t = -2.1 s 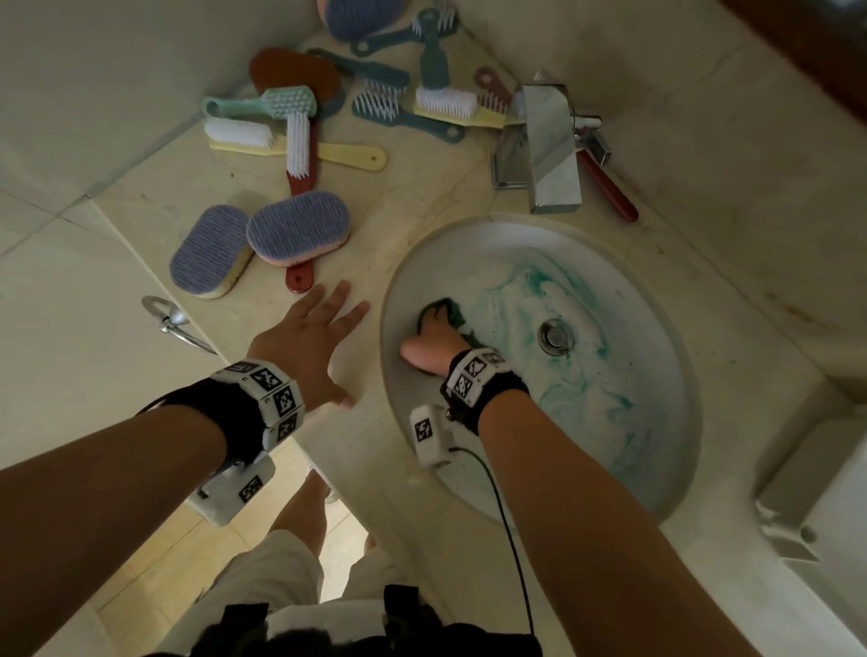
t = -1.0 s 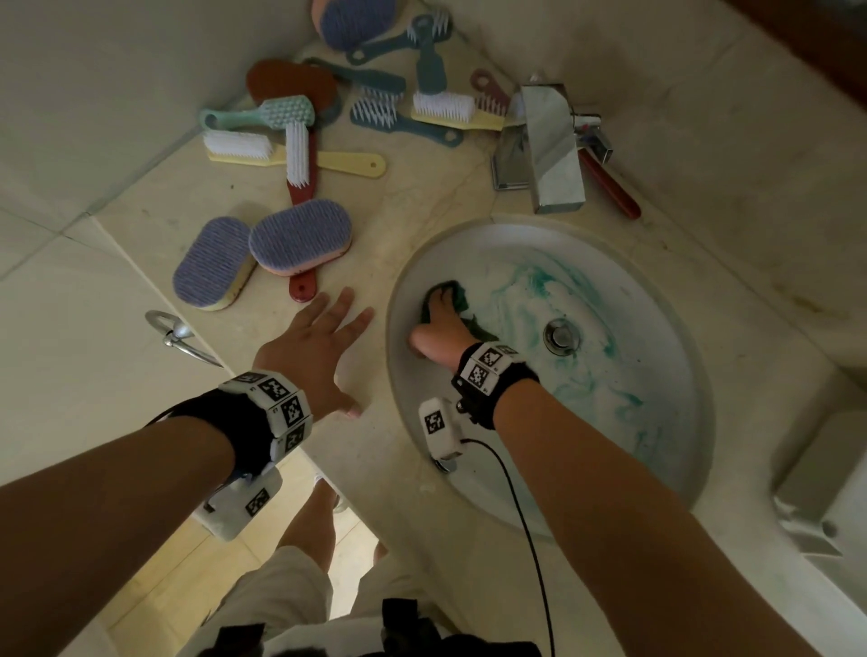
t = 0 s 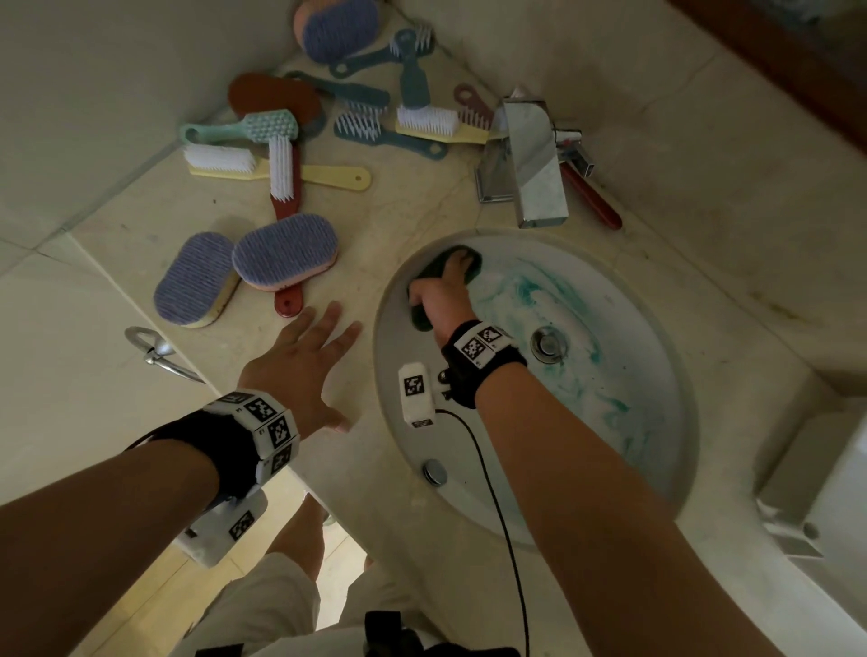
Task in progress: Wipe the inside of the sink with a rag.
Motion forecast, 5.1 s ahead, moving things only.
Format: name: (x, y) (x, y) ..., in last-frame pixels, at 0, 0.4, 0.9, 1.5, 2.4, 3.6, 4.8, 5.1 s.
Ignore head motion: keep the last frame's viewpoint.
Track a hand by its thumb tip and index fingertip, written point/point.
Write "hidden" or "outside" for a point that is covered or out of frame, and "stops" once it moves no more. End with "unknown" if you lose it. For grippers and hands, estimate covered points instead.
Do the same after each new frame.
dark green rag: (444, 275) (435, 276) (441, 317) (442, 325) (458, 373) (521, 466) (511, 443) (519, 490)
left hand: (352, 425)/(357, 317) (352, 425)/(357, 315) (350, 429)/(356, 317) (350, 427)/(357, 317) (348, 428)/(355, 317) (358, 411)/(359, 325) (503, 445)/(527, 428) (512, 484)/(534, 469)
right hand: (406, 298)/(461, 260) (410, 297)/(451, 262) (417, 364)/(428, 305) (422, 376)/(420, 317) (451, 428)/(433, 371) (550, 483)/(513, 458) (577, 588)/(698, 555) (567, 582)/(696, 540)

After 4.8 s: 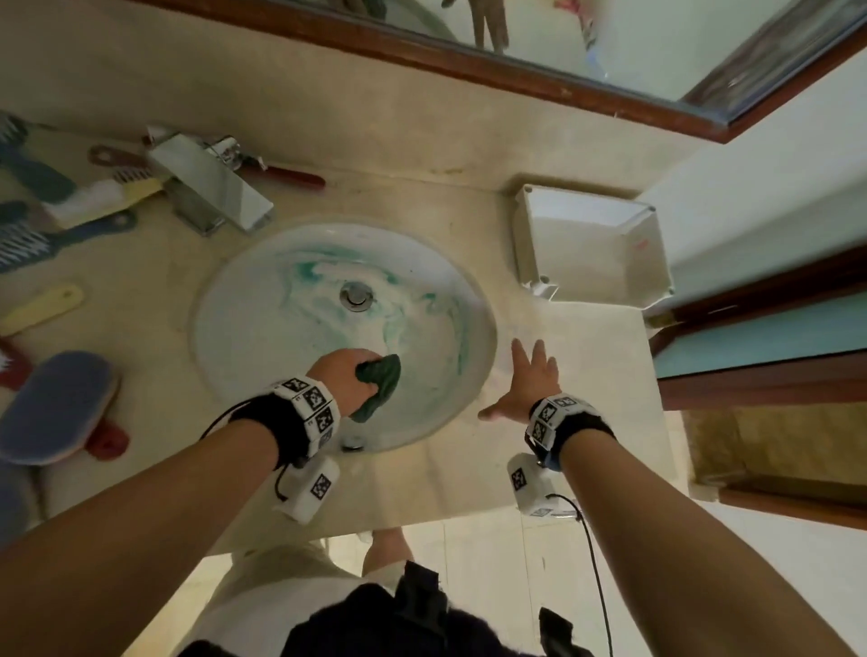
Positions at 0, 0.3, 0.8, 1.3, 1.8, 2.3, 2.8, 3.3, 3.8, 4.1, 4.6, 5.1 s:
dark green rag: (379, 379) (412, 402) (452, 397) (440, 401) (446, 400) (448, 384) (462, 380) (467, 376) (470, 359) (468, 343) (469, 328) (468, 323)
left hand: (375, 384)/(381, 361) (404, 402)/(411, 382) (435, 402)/(454, 389) (435, 414)/(437, 403) (444, 410)/(430, 430) (455, 385)/(434, 388) (448, 384)/(449, 375) (457, 386)/(455, 376) (463, 380)/(460, 372) (469, 368)/(465, 347) (471, 372)/(471, 330) (473, 362)/(465, 324)
right hand: (480, 418)/(517, 342) (476, 421)/(513, 336) (477, 421)/(515, 336) (478, 423)/(515, 337) (477, 422)/(515, 336) (477, 424)/(515, 336) (478, 422)/(515, 335) (478, 423)/(516, 337) (495, 413)/(508, 324) (491, 409)/(504, 317) stops

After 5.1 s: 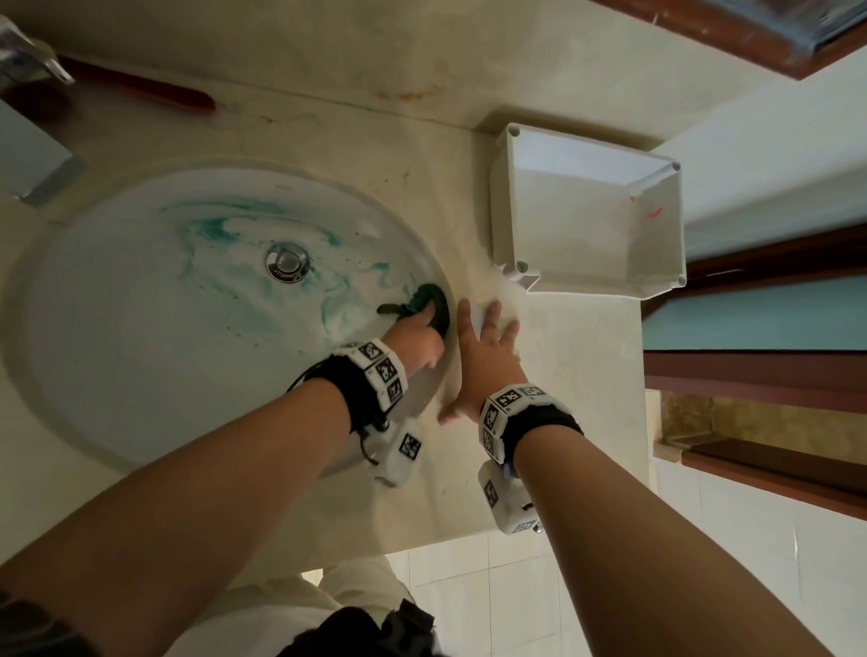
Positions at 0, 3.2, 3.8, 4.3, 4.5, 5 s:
dark green rag: (425, 303) (390, 246) (422, 291) (421, 322) (403, 306) (402, 325)
left hand: (427, 356)/(422, 303) (418, 291)/(386, 253) (435, 339)/(430, 290) (421, 356)/(422, 327) (409, 341)/(407, 304) (404, 358)/(408, 327)

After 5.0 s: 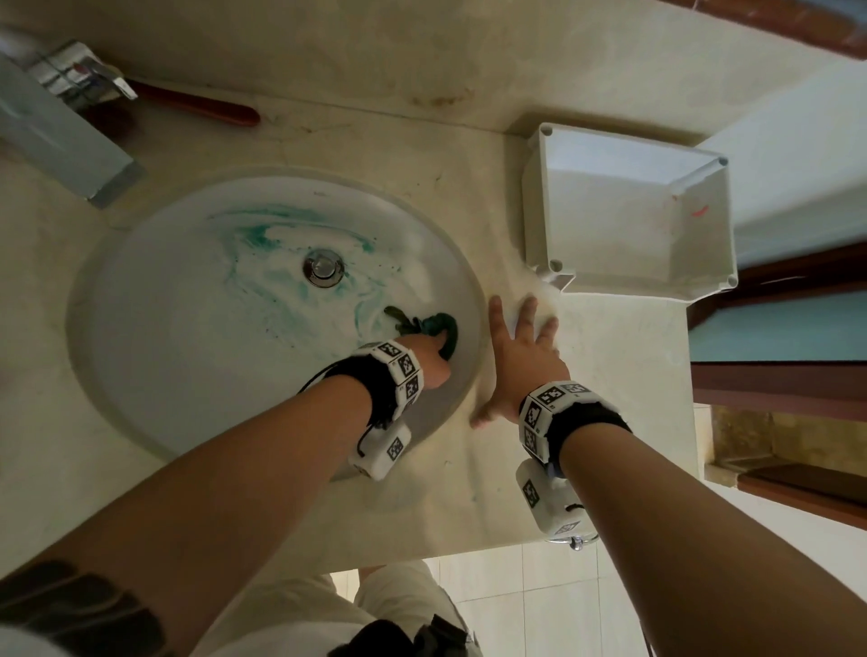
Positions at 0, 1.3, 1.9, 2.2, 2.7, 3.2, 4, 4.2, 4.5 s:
dark green rag: (433, 329) (389, 396) (357, 387) (351, 374) (338, 367) (316, 352) (286, 330) (286, 344) (282, 323)
left hand: (435, 362)/(439, 332) (361, 434)/(396, 401) (332, 424)/(360, 389) (332, 409)/(356, 379) (322, 406)/(343, 377) (301, 390)/(322, 355) (308, 389)/(297, 332) (321, 399)/(294, 351) (330, 373)/(290, 329)
right hand: (476, 426)/(497, 297) (480, 426)/(503, 297) (454, 442)/(502, 324) stops

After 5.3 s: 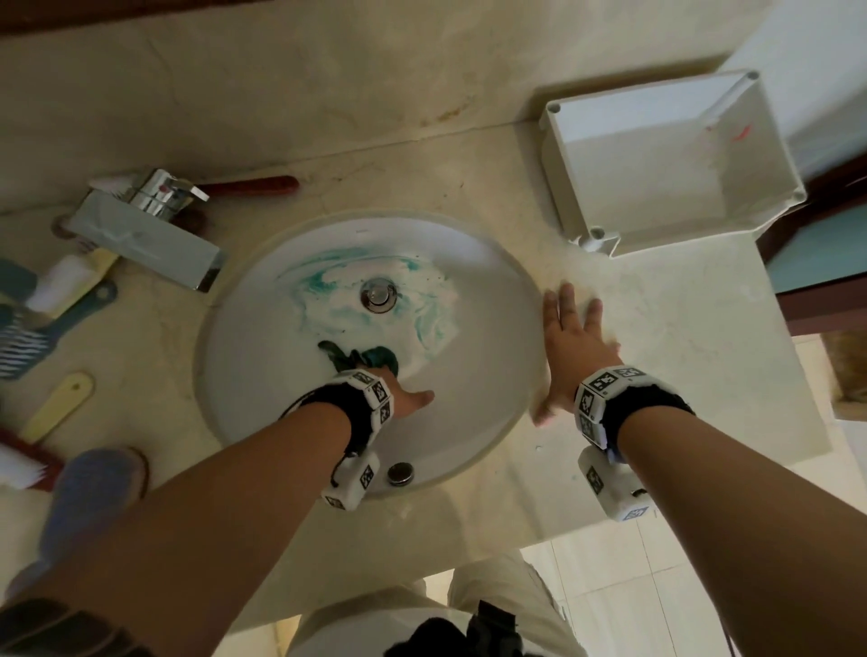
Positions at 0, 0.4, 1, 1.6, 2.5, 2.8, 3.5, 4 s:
dark green rag: (367, 359) (358, 346) (329, 339) (310, 325) (339, 335) (307, 305) (325, 286) (304, 279)
left hand: (433, 397)/(381, 369) (420, 374)/(367, 346) (392, 353)/(340, 336) (372, 330)/(324, 319) (394, 351)/(350, 331) (385, 300)/(320, 297) (383, 283)/(323, 287) (346, 257)/(305, 278)
right hand: (534, 427)/(553, 296) (532, 428)/(556, 300) (487, 273)/(480, 183) (481, 270)/(477, 186) (483, 277)/(479, 186) stops

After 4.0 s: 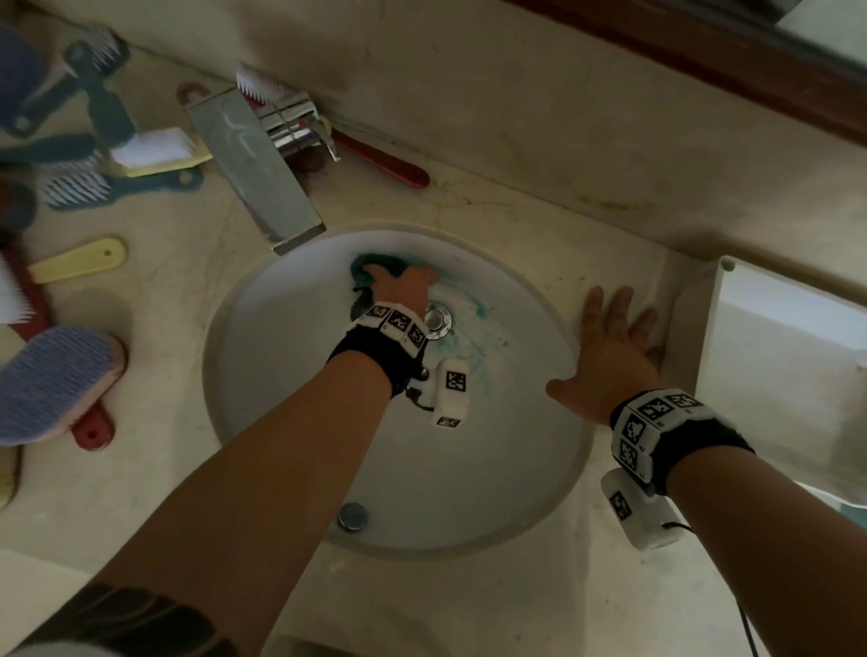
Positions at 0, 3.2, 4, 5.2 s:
dark green rag: (375, 270) (293, 273) (403, 268) (452, 269)
left hand: (428, 275)/(377, 267) (354, 272)/(299, 251) (449, 294)/(399, 265) (506, 301)/(440, 271)

